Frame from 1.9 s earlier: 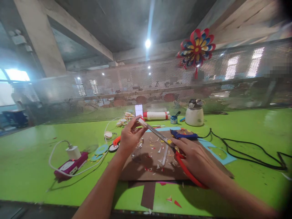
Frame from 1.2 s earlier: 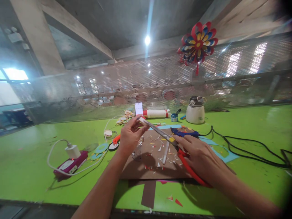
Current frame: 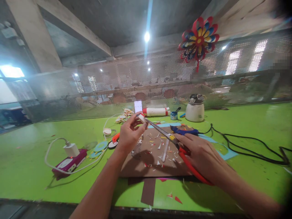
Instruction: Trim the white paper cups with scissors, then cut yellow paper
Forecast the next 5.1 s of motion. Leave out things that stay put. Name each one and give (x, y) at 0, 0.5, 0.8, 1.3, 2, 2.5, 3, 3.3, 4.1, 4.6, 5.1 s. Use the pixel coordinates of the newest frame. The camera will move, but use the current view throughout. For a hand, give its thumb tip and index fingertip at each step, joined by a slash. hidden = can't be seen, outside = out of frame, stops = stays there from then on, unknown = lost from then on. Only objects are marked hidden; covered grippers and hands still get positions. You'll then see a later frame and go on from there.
short white paper cup with red trim: (142, 119) (140, 118) (140, 118) (142, 117) (141, 116) (138, 115) (138, 115) (137, 115) (140, 118) stops
left hand: (148, 124)/(143, 113) (145, 122)/(141, 111) (147, 121)/(141, 110) (148, 123)/(141, 108) (142, 119)/(139, 109) (138, 118)/(134, 111) (139, 118)/(132, 111) (138, 117)/(132, 110) (140, 119)/(138, 113) (143, 120)/(141, 116) (144, 120)/(141, 117)
right hand: (183, 148)/(172, 137) (180, 144)/(174, 136) (181, 147)/(171, 140) (177, 149)/(169, 139) (179, 148)/(172, 143) (176, 151)/(169, 140) (179, 151)/(170, 138) (181, 152)/(170, 138) (185, 149)/(174, 134) stops

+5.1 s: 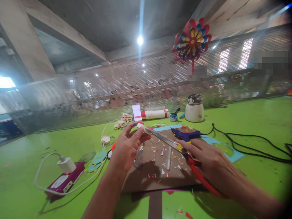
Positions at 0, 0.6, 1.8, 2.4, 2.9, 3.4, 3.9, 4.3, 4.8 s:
red and yellow handled scissors: (182, 150) (183, 151) (184, 151) (185, 151) (185, 152) (184, 152) (185, 151) (186, 153) (186, 144)
right hand: (190, 157)/(178, 142) (191, 159)/(178, 144) (191, 162)/(178, 145) (192, 160)/(178, 145) (192, 161)/(178, 145) (193, 161)/(179, 145) (192, 160)/(179, 146) (190, 162)/(178, 156) (192, 150)/(183, 141)

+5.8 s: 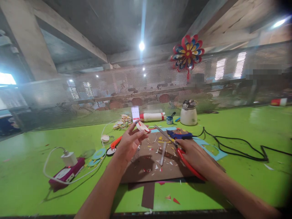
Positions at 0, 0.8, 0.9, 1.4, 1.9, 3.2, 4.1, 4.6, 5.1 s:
red and yellow handled scissors: (175, 144) (175, 141) (174, 142) (172, 146) (174, 146) (173, 151) (173, 152) stops
short white paper cup with red trim: (143, 127) (139, 125) (138, 124) (137, 124) (139, 128) (143, 131) stops
left hand: (145, 131)/(142, 121) (136, 127)/(137, 121) (133, 124)/(135, 119) (132, 123)/(132, 122) (135, 124)/(137, 125) (142, 128)/(144, 129) stops
right hand: (180, 149)/(174, 144) (179, 149)/(173, 141) (178, 149)/(173, 142) (177, 151)/(171, 145) (179, 151)/(171, 138) (179, 155)/(169, 145) stops

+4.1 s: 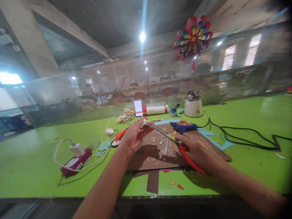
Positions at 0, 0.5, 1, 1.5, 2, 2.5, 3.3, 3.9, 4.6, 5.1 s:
red and yellow handled scissors: (177, 142) (178, 143) (178, 144) (178, 143) (178, 143) (176, 141) (179, 136) (178, 139) stops
short white paper cup with red trim: (146, 122) (145, 122) (145, 122) (146, 122) (146, 123) (145, 123) (140, 124) (146, 122) (143, 119) (142, 117)
left hand: (145, 118)/(148, 119) (145, 118)/(147, 119) (145, 119)/(147, 120) (145, 119)/(147, 121) (146, 119)/(147, 121) (146, 118)/(144, 120) (142, 118)/(139, 119) (140, 117)/(145, 117) (142, 118)/(144, 114) (137, 116)/(142, 112)
right hand: (184, 146)/(173, 136) (184, 145)/(173, 136) (184, 146)/(174, 136) (185, 144)/(174, 136) (185, 145)/(174, 136) (185, 144)/(175, 135) (187, 142)/(178, 134) (184, 143)/(180, 137) (183, 145)/(180, 139) (184, 145)/(178, 138)

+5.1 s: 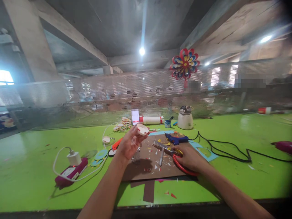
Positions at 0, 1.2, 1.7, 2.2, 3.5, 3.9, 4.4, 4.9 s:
red and yellow handled scissors: (171, 151) (171, 146) (172, 149) (166, 148) (155, 143) (155, 144) (153, 144) (155, 146)
short white paper cup with red trim: (142, 130) (137, 129) (139, 128) (135, 131) (133, 129) stops
left hand: (138, 128)/(142, 125) (135, 128)/(138, 121) (138, 130)/(140, 125) (130, 127)/(137, 128) (131, 127)/(135, 125) (130, 127)/(134, 125) (131, 126)/(135, 125) (132, 126)/(136, 125)
right hand: (177, 156)/(172, 149) (171, 151)/(169, 147) (177, 157)/(167, 152) (170, 148)/(171, 162) (157, 140)/(158, 156) (157, 143)/(159, 157) (151, 148)/(152, 156) (151, 150)/(151, 157)

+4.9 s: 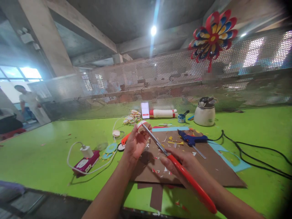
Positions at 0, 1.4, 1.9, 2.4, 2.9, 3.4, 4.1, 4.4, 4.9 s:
red and yellow handled scissors: (165, 152) (162, 152) (162, 153) (163, 153) (167, 153) (170, 155) (171, 153) stops
right hand: (160, 159)/(160, 163) (164, 160)/(161, 155) (161, 160)/(162, 157) (163, 162)/(164, 159) (164, 161)/(163, 161) (166, 159)/(167, 169) (172, 148)/(173, 172) (173, 147)/(166, 163) (173, 146)/(168, 165)

